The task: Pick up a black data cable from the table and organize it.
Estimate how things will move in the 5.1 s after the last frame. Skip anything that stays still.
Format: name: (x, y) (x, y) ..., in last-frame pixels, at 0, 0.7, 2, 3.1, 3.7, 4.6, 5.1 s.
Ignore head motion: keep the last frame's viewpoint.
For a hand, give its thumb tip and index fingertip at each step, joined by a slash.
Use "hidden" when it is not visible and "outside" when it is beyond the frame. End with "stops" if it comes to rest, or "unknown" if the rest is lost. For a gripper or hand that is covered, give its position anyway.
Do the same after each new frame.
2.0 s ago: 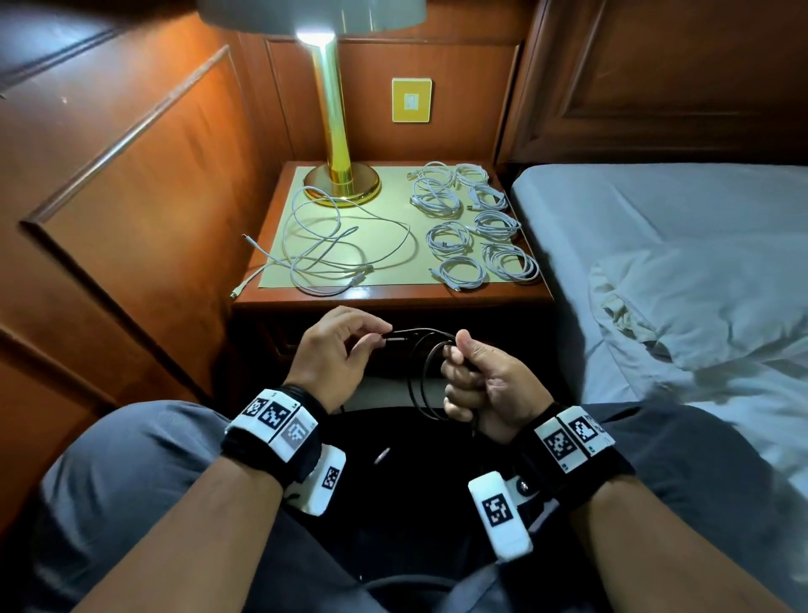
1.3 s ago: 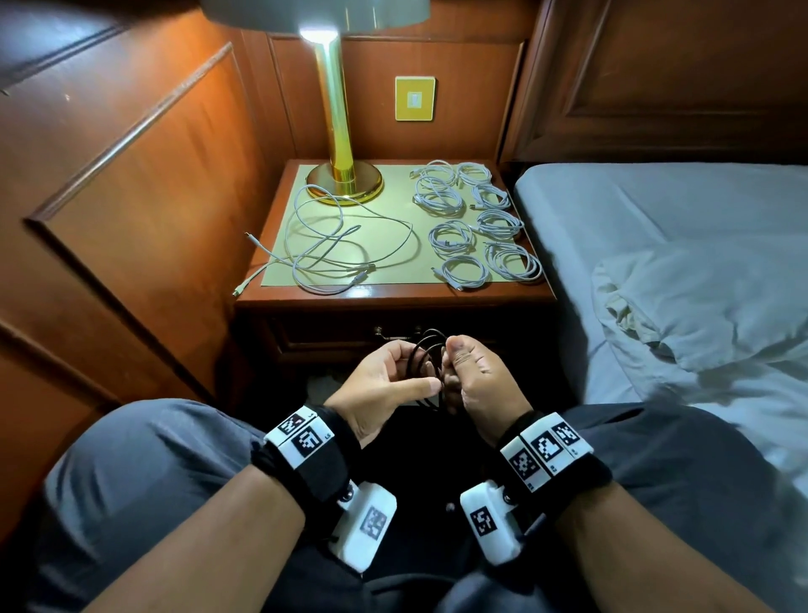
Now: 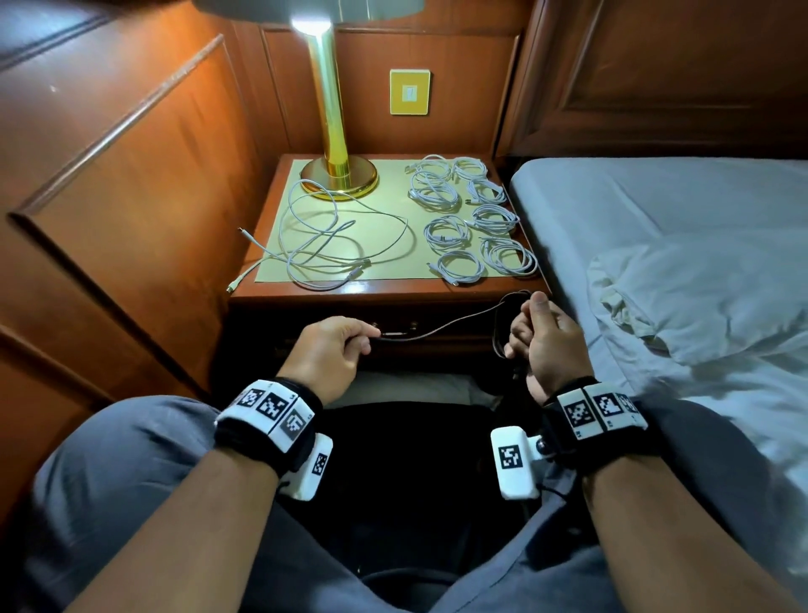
black data cable: (495, 319) (426, 374) (424, 359) (435, 356) (432, 356) (425, 353) (452, 331)
left hand: (361, 338)/(380, 335) (398, 337)/(406, 335) (427, 372)/(421, 359) (422, 379)/(433, 351) (441, 379)/(431, 359) (418, 368)/(422, 355) (403, 349)/(416, 343)
right hand: (537, 293)/(522, 313) (438, 343)/(436, 373) (443, 331)/(441, 365) (458, 324)/(451, 357) (454, 326)/(447, 358) (442, 333)/(441, 358) (479, 309)/(472, 337)

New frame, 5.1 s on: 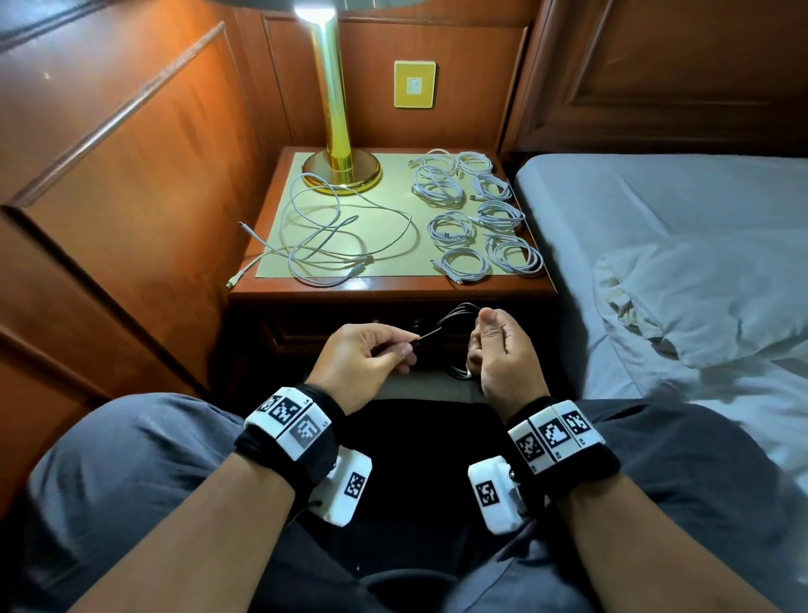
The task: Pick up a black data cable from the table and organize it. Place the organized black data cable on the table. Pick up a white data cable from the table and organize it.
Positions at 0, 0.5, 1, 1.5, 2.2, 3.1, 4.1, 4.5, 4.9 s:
black data cable: (457, 331) (438, 342) (419, 350) (423, 352) (425, 356) (419, 350) (406, 228) (396, 231) (394, 235)
thicker white data cable: (313, 243) (313, 243) (313, 243) (313, 243) (313, 243) (313, 243) (296, 209) (286, 208) (284, 206)
thin white data cable: (356, 233) (356, 233) (356, 233) (356, 233) (356, 233) (356, 233) (335, 220) stops
left hand: (406, 349)/(420, 343) (426, 354)/(413, 336) (394, 333)/(393, 324) (398, 349)/(405, 332) (397, 346)/(409, 329) (395, 332)/(415, 318) (330, 256)/(321, 256) (322, 254)/(317, 255) (319, 247)/(314, 250)
right hand: (485, 308)/(477, 337) (477, 313)/(468, 340) (440, 347)/(441, 356) (448, 343)/(446, 349) (444, 348)/(443, 350) (446, 335)/(440, 317) (431, 226)/(431, 221) (416, 232)/(421, 233) (409, 231)/(423, 227)

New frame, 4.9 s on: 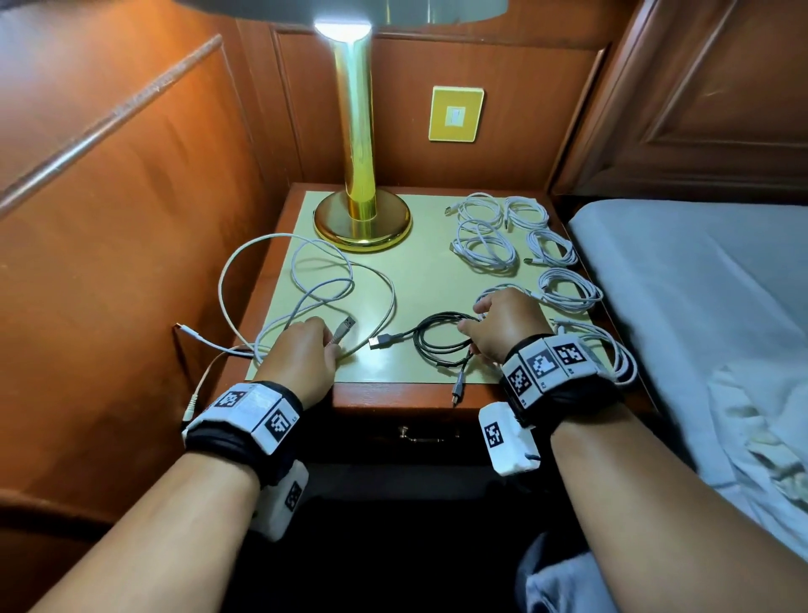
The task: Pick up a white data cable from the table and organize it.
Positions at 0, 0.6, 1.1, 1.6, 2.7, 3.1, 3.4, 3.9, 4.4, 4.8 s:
black data cable: (442, 340) (400, 343) (339, 348) stops
thicker white data cable: (288, 291) (296, 290) (301, 284) (298, 284) (280, 290) (281, 291) (256, 276) (272, 274) (278, 293) (289, 282)
thin white data cable: (350, 301) (349, 295) (356, 307) (343, 315) (316, 319) (328, 303) (334, 311) (344, 323) (341, 327) (354, 302)
left hand: (334, 339)/(327, 343) (362, 340)/(356, 333) (304, 332)/(308, 323) (265, 322)/(276, 304) (250, 320)/(261, 312) (226, 324)/(244, 312) (205, 314)/(217, 290) (201, 281)/(236, 291) (194, 280)/(208, 288) (231, 299)/(240, 310)
right hand: (457, 320)/(472, 310) (362, 313)/(361, 300) (432, 278)/(432, 283) (375, 336)/(375, 350) (331, 287)/(343, 271) (376, 256)/(380, 243) (389, 277)/(382, 245) (391, 294)/(396, 257) (412, 281)/(403, 255) (399, 269)/(389, 229)

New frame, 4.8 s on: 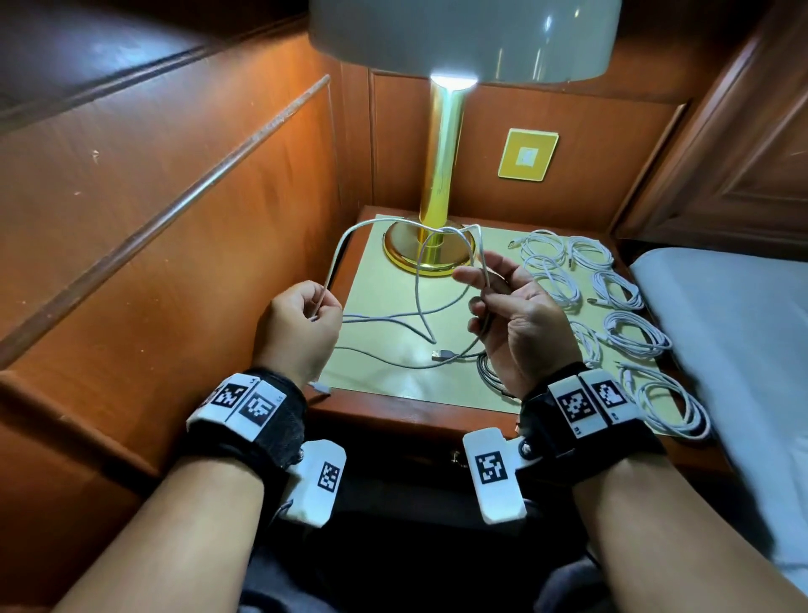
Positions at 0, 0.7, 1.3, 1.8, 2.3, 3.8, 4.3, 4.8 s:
thicker white data cable: (372, 297) (370, 322) (372, 324) (391, 365) (482, 551) (433, 452) (502, 450) (509, 477)
thin white data cable: (436, 322) (408, 404) (411, 412) (426, 464) (536, 579) (412, 460) (498, 521) (496, 503)
left hand: (323, 307)/(329, 318) (320, 287)/(339, 309) (302, 288)/(320, 296) (337, 310)/(350, 326) (447, 416)/(446, 399) (359, 287)/(348, 328) (481, 391)/(435, 356) (501, 453)/(495, 475)
right hand: (482, 296)/(478, 258) (438, 360)/(430, 367) (426, 326)/(420, 329) (452, 321)/(433, 354) (492, 414)/(517, 447) (410, 513)/(397, 458) (485, 384)/(496, 439) (478, 404)/(493, 429)

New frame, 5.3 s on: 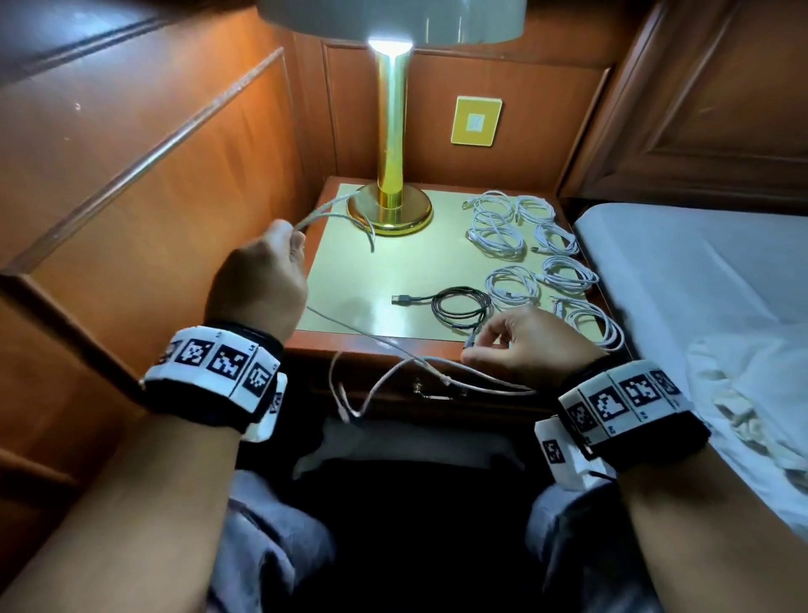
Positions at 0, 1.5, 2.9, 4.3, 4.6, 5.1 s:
thicker white data cable: (423, 373) hidden (421, 366) (401, 334) (409, 332) (414, 355)
thin white data cable: (331, 253) (396, 249) (383, 257) stops
left hand: (297, 230)/(294, 248) (380, 254)/(372, 237) (375, 376)/(372, 317) (406, 336)/(397, 329) (404, 328)/(393, 319) (408, 328)/(410, 327)
right hand: (460, 358)/(480, 361) (437, 333)/(429, 338) (496, 357)/(471, 383) (422, 328)/(406, 342) (421, 343)/(397, 334) (415, 354)/(430, 349)

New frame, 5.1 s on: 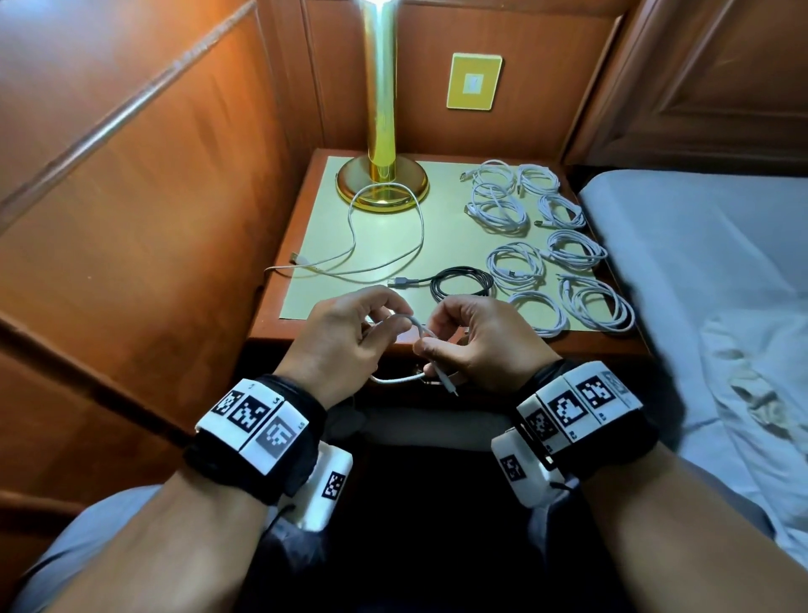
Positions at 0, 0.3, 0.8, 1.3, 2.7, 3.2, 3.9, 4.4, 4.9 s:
thicker white data cable: (414, 348) (410, 359) (406, 344) (448, 255) (429, 328) (429, 309) (423, 330) (426, 338) (426, 319)
left hand: (407, 318)/(409, 317) (406, 315)/(406, 314) (402, 308)/(406, 303) (376, 294)/(385, 291) (419, 321)/(396, 308) (414, 332)/(414, 305) (410, 295)/(415, 298) (405, 297)/(399, 295) (396, 291)/(394, 281)
right hand: (415, 346)/(430, 340) (408, 330)/(428, 332) (418, 333)/(415, 318) (498, 255)/(494, 257) (434, 309)/(442, 319) (432, 287)/(451, 290) (422, 295)/(406, 304) (440, 302)/(418, 313) (452, 275)/(460, 300)

